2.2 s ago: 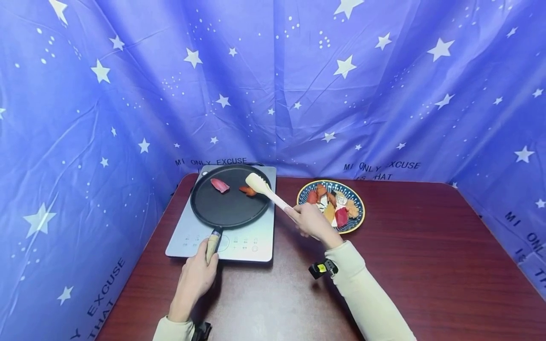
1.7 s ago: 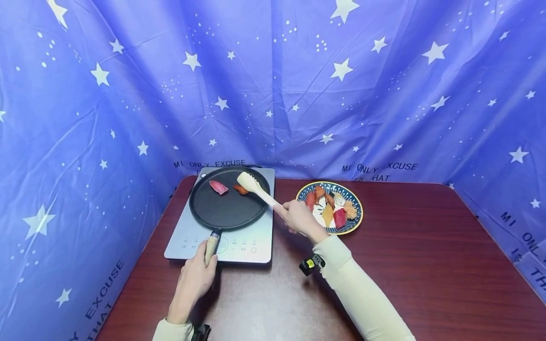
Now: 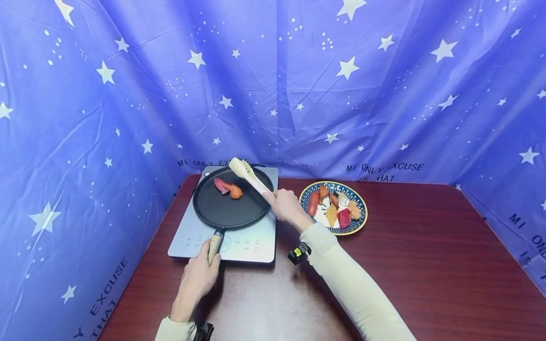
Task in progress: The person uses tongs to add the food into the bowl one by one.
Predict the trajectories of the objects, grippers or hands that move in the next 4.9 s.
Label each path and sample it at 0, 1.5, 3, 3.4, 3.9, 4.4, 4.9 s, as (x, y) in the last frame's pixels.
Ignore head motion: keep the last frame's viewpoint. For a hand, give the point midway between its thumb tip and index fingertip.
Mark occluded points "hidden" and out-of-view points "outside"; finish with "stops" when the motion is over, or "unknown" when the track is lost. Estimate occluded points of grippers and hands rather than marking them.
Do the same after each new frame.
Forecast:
cream and pink tongs: (257, 185) (338, 212) (335, 221) (337, 222) (339, 223) (340, 223) (347, 222)
right hand: (274, 200) (361, 236) (359, 246) (362, 247) (366, 246) (368, 247) (370, 243)

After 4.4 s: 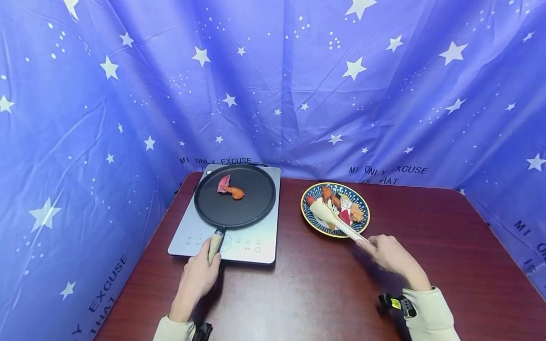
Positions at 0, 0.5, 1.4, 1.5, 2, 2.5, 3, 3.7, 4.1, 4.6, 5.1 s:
cream and pink tongs: (343, 225) (349, 224) (360, 219) (360, 218) (358, 217) (359, 218) (356, 217) (347, 214) (329, 213) (308, 213) (288, 216)
red sausage: (314, 204) (318, 198) (326, 186) (326, 185) (324, 184) (325, 186) (322, 183) (312, 180) (289, 179) (268, 183) (248, 191)
right hand: (371, 250) (372, 246) (380, 241) (379, 240) (379, 242) (380, 241) (378, 241) (369, 239) (350, 237) (330, 235) (312, 238)

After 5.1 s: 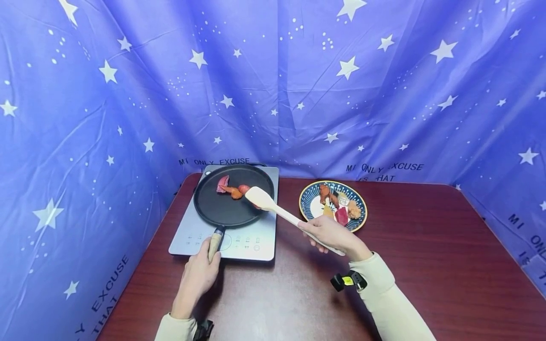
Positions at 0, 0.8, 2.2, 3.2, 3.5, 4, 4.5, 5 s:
cream and pink tongs: (286, 214) (264, 213) (267, 199) (277, 188) (278, 189) (275, 188) (274, 188) (282, 181)
orange-brown chicken wing: (235, 193) hidden (249, 181) (243, 182) stops
red sausage: (246, 190) (231, 194) (237, 181) (252, 170) (254, 173) (253, 173) (250, 174) (254, 178)
right hand: (310, 234) (290, 232) (286, 216) (296, 205) (298, 206) (295, 205) (295, 204) (305, 198)

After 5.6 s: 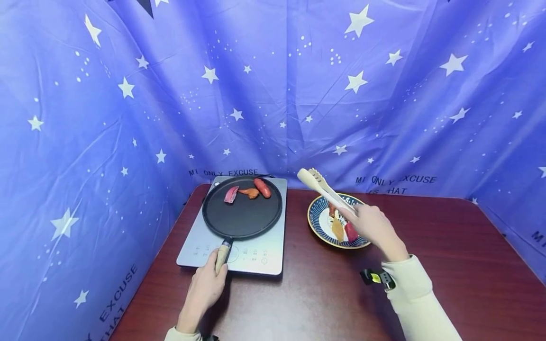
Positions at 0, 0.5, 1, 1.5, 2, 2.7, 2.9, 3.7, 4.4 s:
cream and pink tongs: (330, 194) (350, 218) (359, 229) (363, 235) (363, 240) (359, 238) (360, 239) (355, 239) (355, 238)
right hand: (354, 217) (377, 241) (388, 256) (394, 261) (394, 266) (390, 264) (391, 263) (388, 258) (386, 261)

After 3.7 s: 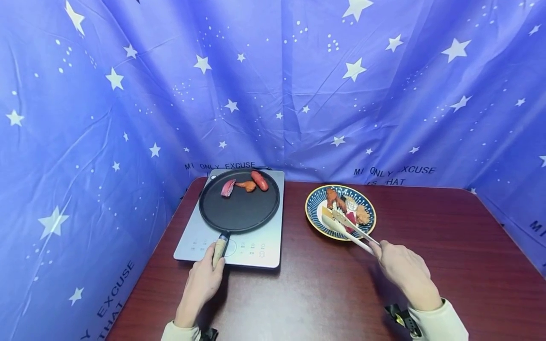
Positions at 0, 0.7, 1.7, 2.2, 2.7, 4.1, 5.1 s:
cream and pink tongs: (352, 232) (352, 232) (360, 225) (360, 224) (359, 223) (364, 222) (354, 220)
flat yellow food slice: (330, 217) (328, 217) (330, 208) (330, 205) (327, 203) (330, 199) (316, 195)
right hand: (386, 252) (384, 254) (392, 248) (389, 246) (388, 246) (389, 244) (377, 241)

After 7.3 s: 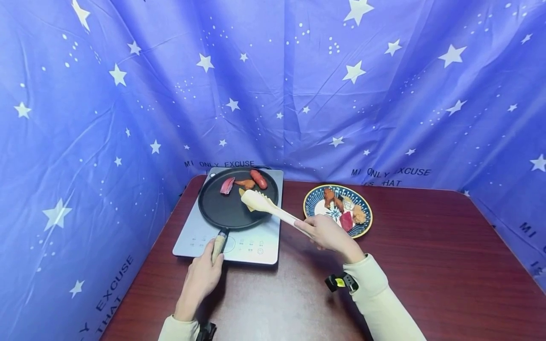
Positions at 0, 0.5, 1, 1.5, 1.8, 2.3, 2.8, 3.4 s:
cream and pink tongs: (281, 213) (271, 214) (261, 216) (255, 213) (253, 213) (249, 212) (246, 213) (242, 212)
flat yellow food slice: (247, 200) (240, 202) (234, 207) (230, 206) (229, 206) (225, 206) (223, 205) (220, 204)
right hand: (306, 232) (300, 232) (291, 232) (284, 228) (282, 229) (277, 230) (274, 230) (268, 228)

